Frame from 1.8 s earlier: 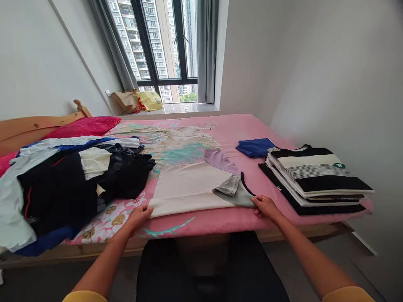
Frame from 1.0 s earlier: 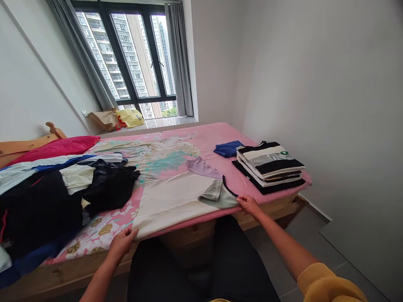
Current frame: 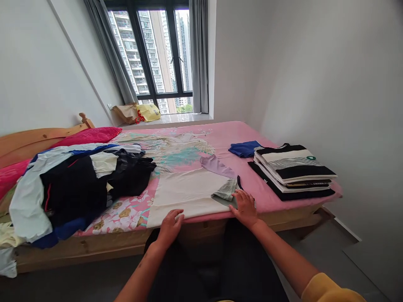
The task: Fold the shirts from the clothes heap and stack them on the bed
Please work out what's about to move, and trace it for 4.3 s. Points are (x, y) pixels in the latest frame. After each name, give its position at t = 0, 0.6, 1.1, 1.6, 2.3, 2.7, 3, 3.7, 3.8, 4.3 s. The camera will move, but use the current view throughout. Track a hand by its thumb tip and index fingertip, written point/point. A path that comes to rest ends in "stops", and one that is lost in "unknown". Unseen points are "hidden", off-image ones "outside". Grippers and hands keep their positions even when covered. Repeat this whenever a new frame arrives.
left hand: (184, 214)/(184, 211) (219, 190)/(222, 193) (214, 184)/(215, 182) (219, 196)/(218, 186) (210, 181)/(207, 178) (219, 187)/(222, 185) (223, 193)/(220, 182) (223, 192)/(217, 180) (223, 193)/(218, 181) (190, 202)/(188, 192)
right hand: (232, 204)/(233, 195) (223, 199)/(222, 198) (228, 199)/(224, 192) (230, 186)/(227, 177) (232, 187)/(230, 180) (233, 182)/(233, 183) (231, 182)/(228, 181) (219, 182)/(221, 175) (219, 183)/(221, 175) (241, 194)/(239, 187)

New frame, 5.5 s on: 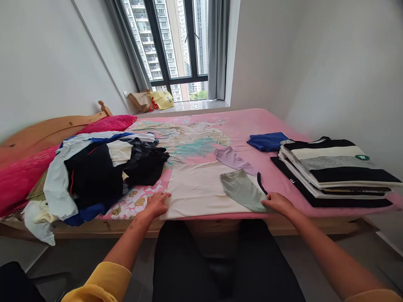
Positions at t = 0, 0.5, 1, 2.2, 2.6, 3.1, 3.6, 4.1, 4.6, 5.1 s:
cream T-shirt with green and lilac sleeves: (213, 188) (211, 189) (211, 187) (219, 182) (214, 187) stops
left hand: (164, 207)/(170, 199) (171, 206)/(167, 207) (177, 197)/(176, 193) (234, 179)/(240, 180) (219, 199)/(228, 196) (231, 195)/(229, 180) (234, 196)/(234, 184) (224, 203)/(231, 200) (234, 198)/(232, 183) (225, 182)/(226, 176)
right hand: (262, 201)/(267, 203) (264, 201)/(269, 205) (265, 197)/(267, 196) (234, 204)/(231, 188) (237, 209)/(234, 195) (241, 212)/(240, 198) (259, 198)/(253, 195) (254, 199)/(250, 193) (241, 200)/(240, 189) (247, 173)/(244, 169)

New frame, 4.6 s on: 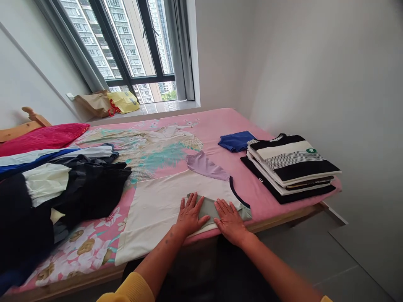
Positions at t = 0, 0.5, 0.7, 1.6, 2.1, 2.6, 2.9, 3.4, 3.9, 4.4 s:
cream T-shirt with green and lilac sleeves: (183, 206) (183, 206) (183, 206) (182, 201) (183, 204) (181, 209) (183, 213) (185, 214) (185, 214) (180, 213)
left hand: (208, 215)/(204, 197) (197, 198)/(198, 191) (196, 182)/(199, 178) (194, 180)/(197, 173) (179, 180)/(181, 170) (139, 188)/(142, 189) (132, 205)/(136, 207) (130, 214)/(136, 213) (144, 220)/(151, 212) (208, 208)/(201, 185)
right hand: (214, 217)/(214, 202) (218, 184)/(216, 179) (214, 170)/(212, 166) (200, 169)/(200, 167) (205, 169)/(205, 170) (214, 162)/(212, 162) (222, 174)/(220, 176) (229, 192)/(227, 190) (229, 197)/(229, 196) (222, 185)/(221, 184)

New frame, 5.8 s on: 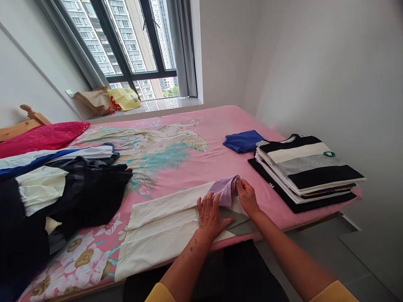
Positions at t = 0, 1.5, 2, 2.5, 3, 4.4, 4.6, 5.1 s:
left hand: (230, 218)/(221, 195) (204, 206)/(200, 199) (200, 211)/(197, 195) (200, 218)/(197, 201) (198, 211)/(201, 200) (211, 184)/(207, 185) (212, 196)/(203, 188) (203, 211)/(197, 196)
right hand: (237, 181)/(237, 189) (207, 178)/(210, 180) (215, 179)/(215, 182) (215, 185)/(216, 185) (226, 184)/(225, 187) (231, 189)/(229, 190) stops

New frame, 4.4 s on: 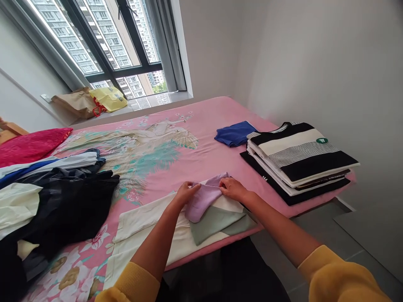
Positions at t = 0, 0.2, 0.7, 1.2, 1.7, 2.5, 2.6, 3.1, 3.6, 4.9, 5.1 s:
left hand: (201, 185)/(197, 186) (202, 199)/(194, 189) (193, 216)/(186, 199) (203, 213)/(202, 199) (202, 216)/(198, 201) (193, 214)/(191, 223) (195, 213)/(191, 222) (194, 220)/(192, 217) (198, 229)/(200, 216) (209, 205)/(217, 196) (214, 208)/(217, 197)
right hand: (223, 188)/(221, 188) (223, 188)/(221, 188) (223, 188)/(221, 188) (201, 203)/(197, 196) (201, 201)/(196, 192) (207, 198)/(201, 192) (207, 198)/(201, 192) (204, 195)/(198, 189) (202, 184)/(199, 181) (225, 192)/(216, 189) (225, 193)/(218, 192)

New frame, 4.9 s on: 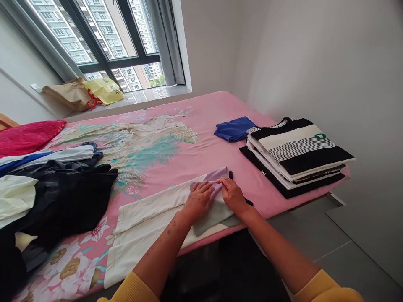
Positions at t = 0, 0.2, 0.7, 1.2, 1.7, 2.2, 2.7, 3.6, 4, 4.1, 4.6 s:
cream T-shirt with green and lilac sleeves: (180, 219) (179, 221) (179, 220) (179, 220) (180, 220) (180, 219) (180, 225) stops
left hand: (208, 198)/(215, 190) (213, 201)/(216, 191) (210, 199)/(205, 185) (203, 200)/(201, 187) (208, 216)/(207, 200) (210, 220)/(207, 202) (199, 229)/(191, 208) (98, 277)/(104, 263) (98, 276)/(105, 261) (97, 279)/(105, 263) (109, 274)/(108, 250)
right hand: (224, 186)/(215, 183) (224, 186)/(217, 186) (212, 197)/(213, 182) (247, 202)/(240, 193) (256, 220)/(257, 216) (251, 215)/(253, 223) (213, 224)/(209, 210) (113, 260)/(119, 252) (110, 258)/(113, 251) (112, 251)/(111, 242) (122, 244)/(123, 232)

